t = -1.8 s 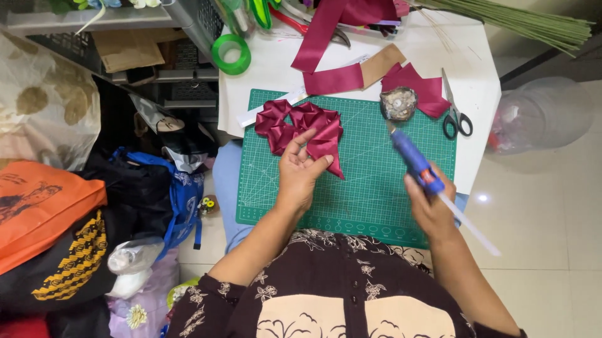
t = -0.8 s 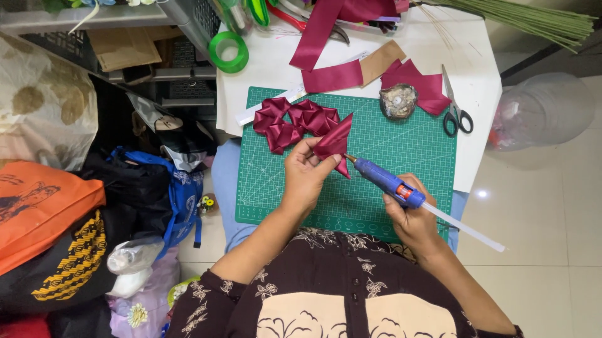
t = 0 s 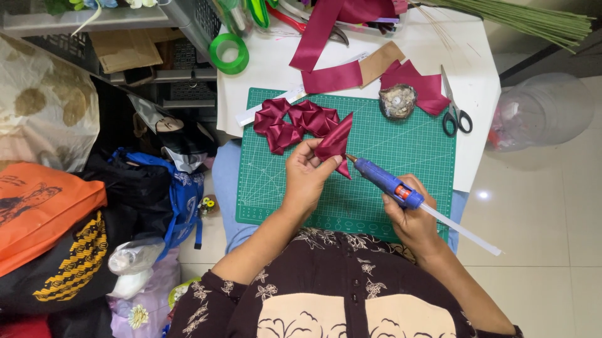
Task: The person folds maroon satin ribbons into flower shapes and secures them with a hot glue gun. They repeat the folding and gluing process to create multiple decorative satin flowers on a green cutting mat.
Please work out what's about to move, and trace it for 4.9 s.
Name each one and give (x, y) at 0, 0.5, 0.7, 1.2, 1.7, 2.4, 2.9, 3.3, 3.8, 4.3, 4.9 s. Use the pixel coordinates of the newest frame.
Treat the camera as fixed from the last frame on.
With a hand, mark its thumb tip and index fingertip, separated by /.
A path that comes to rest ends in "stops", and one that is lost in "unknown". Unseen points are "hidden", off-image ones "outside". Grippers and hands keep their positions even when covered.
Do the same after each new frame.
blue hot glue gun: (387, 183) (406, 177) (395, 179) (395, 177) (394, 175) (404, 118) (405, 129) stops
folded maroon satin ribbon petal: (336, 144) (336, 146) (339, 147) (341, 149) (340, 148) (328, 145) (339, 147) (343, 150) (345, 149) (348, 151) (353, 155)
left hand: (341, 158)/(330, 141) (340, 159)/(328, 138) (342, 161)/(329, 139) (345, 163)/(332, 140) (345, 163)/(332, 140) (335, 156)/(323, 138) (346, 162)/(333, 140) (350, 165)/(336, 141) (351, 166)/(335, 141) (352, 168)/(338, 142) (355, 173)/(343, 143)
right hand: (384, 192)/(388, 193) (401, 185)/(405, 186) (392, 189)/(396, 187) (392, 186)/(396, 187) (390, 185)/(396, 186) (415, 138)/(421, 111) (360, 180)/(351, 179) (351, 181)/(351, 179) (353, 172)/(358, 172) (354, 171)/(360, 174) (351, 176)/(362, 172)

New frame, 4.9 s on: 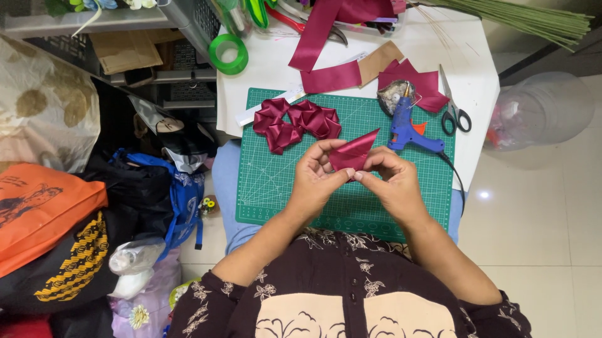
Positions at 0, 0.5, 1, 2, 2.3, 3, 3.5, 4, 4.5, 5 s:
folded maroon satin ribbon petal: (353, 153) (359, 158) (352, 152) (352, 164) (348, 169) (348, 176) (347, 176) (346, 176) (344, 175) (339, 171)
left hand: (355, 171)/(343, 141) (360, 184)/(349, 144) (348, 171)/(339, 137) (358, 177)/(353, 147) (355, 171)/(351, 146) (353, 169)/(353, 152) (353, 168)/(351, 149) (352, 166)/(348, 149) (349, 163)/(343, 148) (339, 157)/(334, 153)
right hand: (351, 175)/(362, 170) (355, 176)/(362, 174) (355, 182)/(358, 166) (365, 161)/(374, 142) (362, 163)/(372, 144) (364, 162)/(372, 153) (363, 168)/(363, 163) (359, 170)/(361, 163) (367, 171)/(359, 165) (365, 174)/(351, 166)

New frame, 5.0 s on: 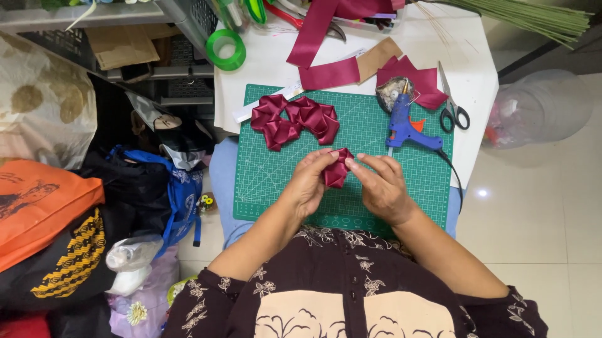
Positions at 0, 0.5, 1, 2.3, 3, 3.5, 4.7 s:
blue hot glue gun: (402, 124) (402, 124) (402, 124) (402, 124) (402, 124) (402, 127) (422, 121)
folded maroon satin ribbon petal: (337, 168) (334, 168) (336, 168) (338, 165) (329, 130) (330, 135) (330, 135)
left hand: (337, 153)/(332, 150) (336, 152)/(331, 150) (334, 153)/(331, 146) (341, 151)/(322, 128) (328, 130)/(336, 112) (368, 122)/(376, 123) (362, 161)/(379, 137)
right hand: (363, 171)/(349, 163) (362, 170)/(346, 160) (370, 171)/(360, 147) (369, 167)/(364, 156) (369, 140)/(369, 146) (411, 146)/(421, 123) (369, 171)/(366, 160)

